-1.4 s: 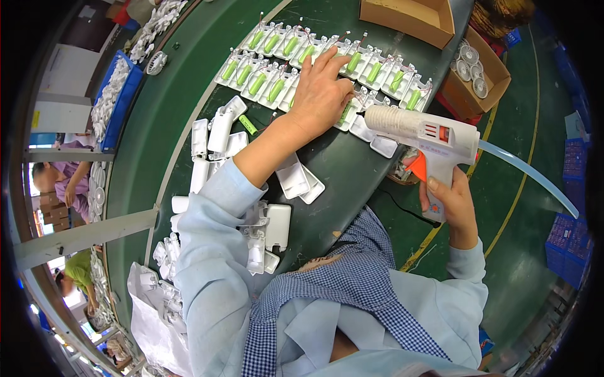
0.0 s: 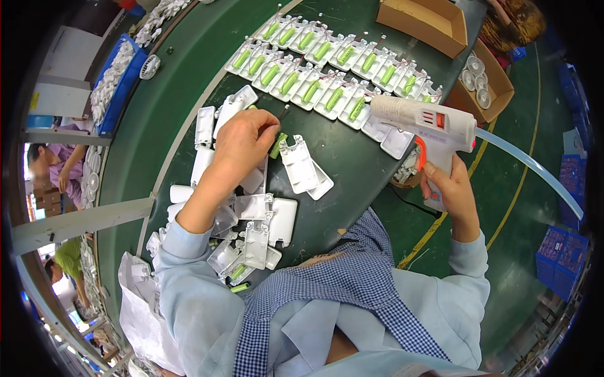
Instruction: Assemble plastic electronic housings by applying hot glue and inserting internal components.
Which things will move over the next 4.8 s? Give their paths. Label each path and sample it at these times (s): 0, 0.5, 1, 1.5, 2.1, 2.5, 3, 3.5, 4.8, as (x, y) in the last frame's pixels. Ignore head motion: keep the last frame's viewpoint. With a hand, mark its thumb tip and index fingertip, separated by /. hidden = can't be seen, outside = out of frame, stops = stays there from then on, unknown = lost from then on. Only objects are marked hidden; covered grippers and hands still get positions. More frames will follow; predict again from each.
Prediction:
white hot glue gun: (434, 127) (446, 134) (448, 150) (451, 148) (450, 153) (449, 153) (456, 161) (456, 156) (456, 152)
green battery with wires: (278, 145) (284, 146) (281, 141) (274, 108) (298, 117) (315, 123) hidden hidden (382, 123)
green battery with wires: (253, 108) (253, 108) (253, 108) (253, 108) (253, 108) (253, 108) (253, 108) (253, 108) (263, 116)
left hand: (273, 128)/(273, 123) (280, 145)/(276, 141) (280, 143)/(276, 136) (264, 114)/(263, 108) (288, 128)/(288, 124) (310, 105)/(309, 106) (382, 110)/(381, 107) (378, 110)/(382, 97) (249, 114)/(251, 110)
right hand: (428, 168)/(423, 156) (441, 174)/(433, 156) (442, 189)/(438, 174) (444, 187)/(437, 168) (446, 190)/(437, 168) (445, 194)/(435, 171) (448, 200)/(437, 176) (448, 194)/(438, 172) (451, 190)/(440, 170)

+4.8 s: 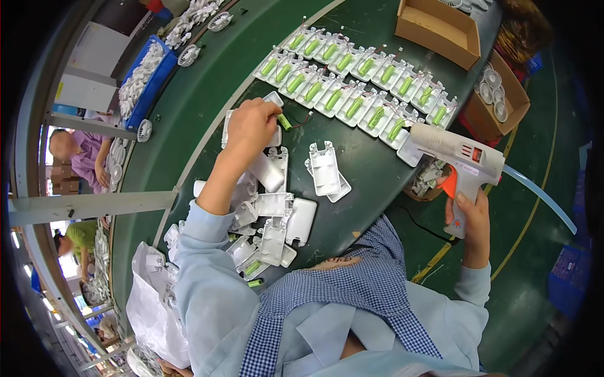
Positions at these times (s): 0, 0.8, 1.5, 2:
white hot glue gun: (466, 158) (472, 177) (471, 175) (473, 180)
green battery with wires: (284, 122) (291, 126) (284, 132) (409, 142)
left hand: (272, 119)/(273, 115) (288, 129)/(285, 122) (288, 118)/(289, 115) (412, 128)/(413, 126)
right hand: (461, 195)/(451, 176) (463, 213)/(459, 199) (465, 211)/(458, 194) (465, 217)/(458, 198)

